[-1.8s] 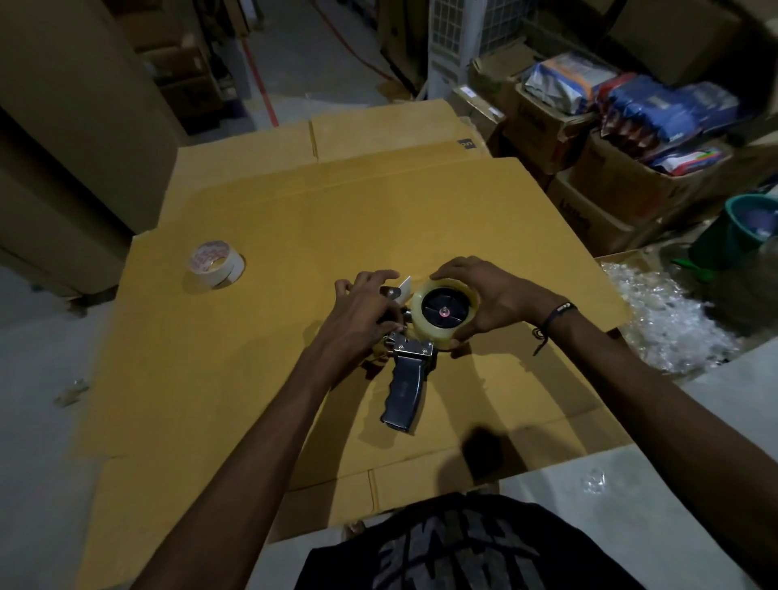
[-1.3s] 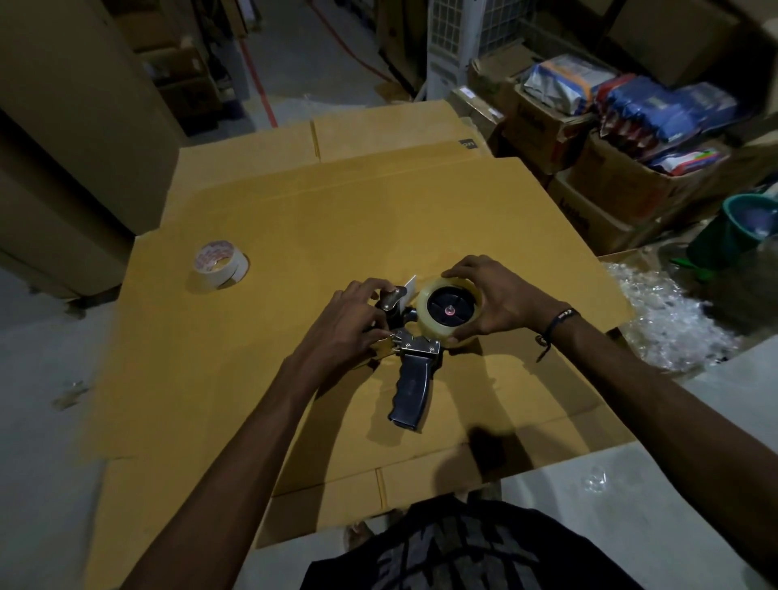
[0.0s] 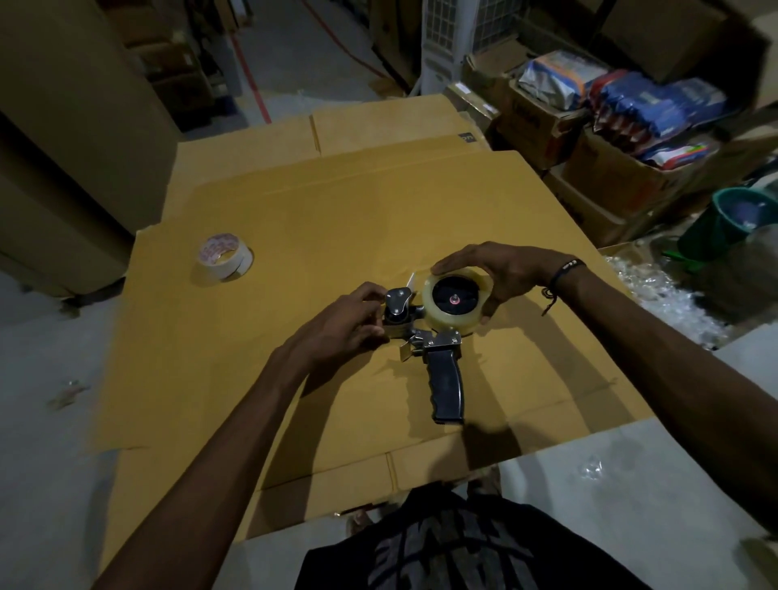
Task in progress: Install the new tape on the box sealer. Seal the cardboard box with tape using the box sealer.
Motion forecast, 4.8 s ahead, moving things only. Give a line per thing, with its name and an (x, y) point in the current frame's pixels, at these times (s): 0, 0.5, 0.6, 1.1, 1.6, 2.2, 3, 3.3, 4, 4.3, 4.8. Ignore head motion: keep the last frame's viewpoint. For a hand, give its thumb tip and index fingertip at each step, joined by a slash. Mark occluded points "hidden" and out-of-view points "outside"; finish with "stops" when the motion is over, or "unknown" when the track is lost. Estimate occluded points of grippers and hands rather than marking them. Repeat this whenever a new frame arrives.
black tape dispenser with clear tape roll: (435, 324) (436, 340) (436, 345) (433, 352) (430, 355) (432, 351) (417, 336) (415, 323) (435, 280) (452, 250) (452, 259)
left hand: (378, 332)/(377, 329) (387, 362)/(379, 363) (390, 368)/(381, 369) (385, 371)/(380, 373) (368, 363)/(369, 364) (419, 376)/(393, 335) (401, 367)/(373, 327) (404, 365)/(369, 319) (428, 329)/(381, 272) (430, 346)/(389, 271) (429, 355)/(395, 283)
right hand: (483, 318)/(440, 268) (456, 377)/(455, 320) (444, 392)/(451, 337) (420, 389)/(445, 340) (436, 380)/(477, 333) (463, 359)/(475, 354) (438, 358)/(458, 333) (423, 345)/(450, 327) (440, 307)/(472, 271) (450, 276)/(481, 238) (452, 282)/(483, 250)

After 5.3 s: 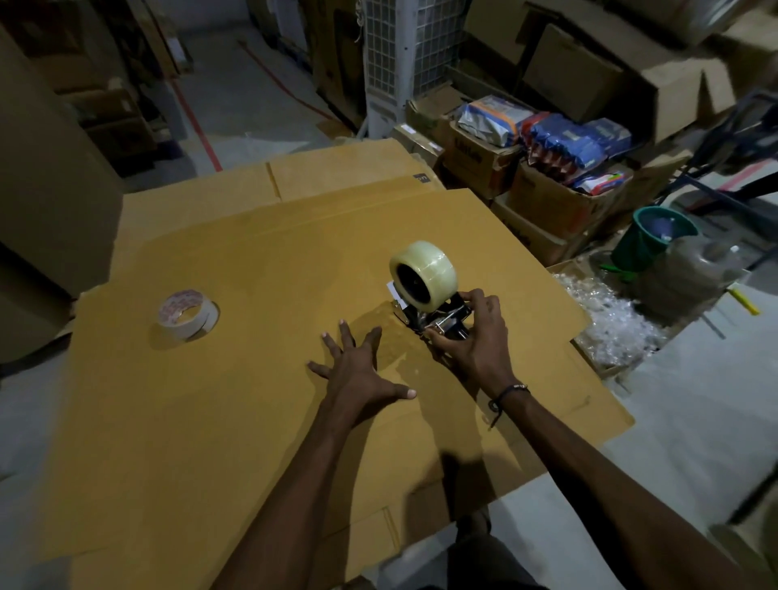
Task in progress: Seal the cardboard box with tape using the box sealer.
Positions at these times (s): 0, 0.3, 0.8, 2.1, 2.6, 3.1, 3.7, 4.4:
black tape dispenser with clear tape roll: (430, 305) (432, 306) (450, 323) (478, 354) (478, 354) (540, 419) (535, 424) (657, 555)
left hand: (414, 396)/(376, 326) (415, 396)/(377, 328) (415, 398)/(378, 330) (423, 400)/(384, 344) (433, 406)/(389, 352) (434, 407)/(390, 354) (472, 431)/(417, 383) (475, 434)/(419, 385)
right hand: (430, 334)/(458, 303) (431, 336)/(460, 306) (441, 354)/(474, 322) (480, 387)/(502, 340) (488, 379)/(504, 345) (556, 453)/(562, 404) (542, 457)/(560, 409) outside/(689, 555)

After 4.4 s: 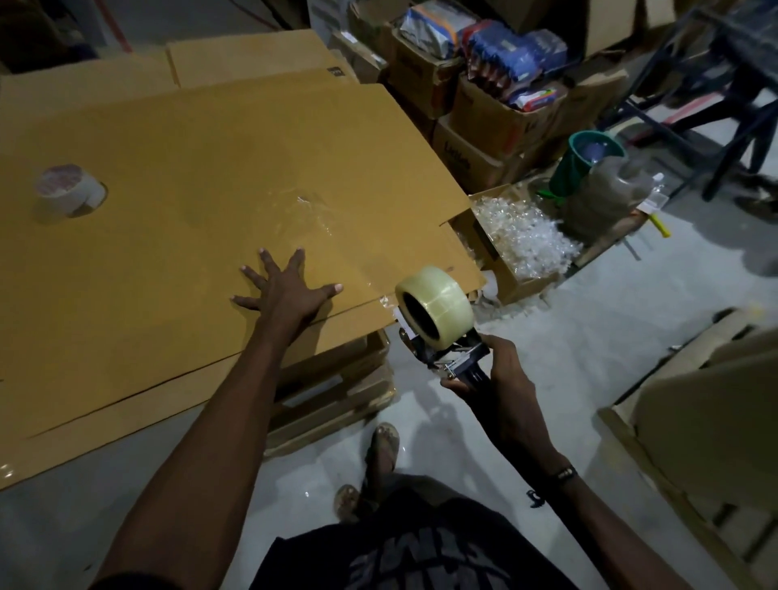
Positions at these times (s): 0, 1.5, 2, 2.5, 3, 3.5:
black tape dispenser with clear tape roll: (445, 339) (378, 190) (327, 151) (314, 145) (303, 143) (301, 145)
left hand: (343, 286)/(300, 251) (321, 283)/(291, 259) (276, 241)/(245, 225) (211, 222)/(186, 210) (172, 222)/(156, 207) (127, 238)/(96, 217)
right hand: (443, 385)/(475, 343) (404, 235)/(401, 192) (355, 194)/(337, 156) (325, 192)/(316, 162) (305, 191)/(310, 164) (280, 201)/(290, 170)

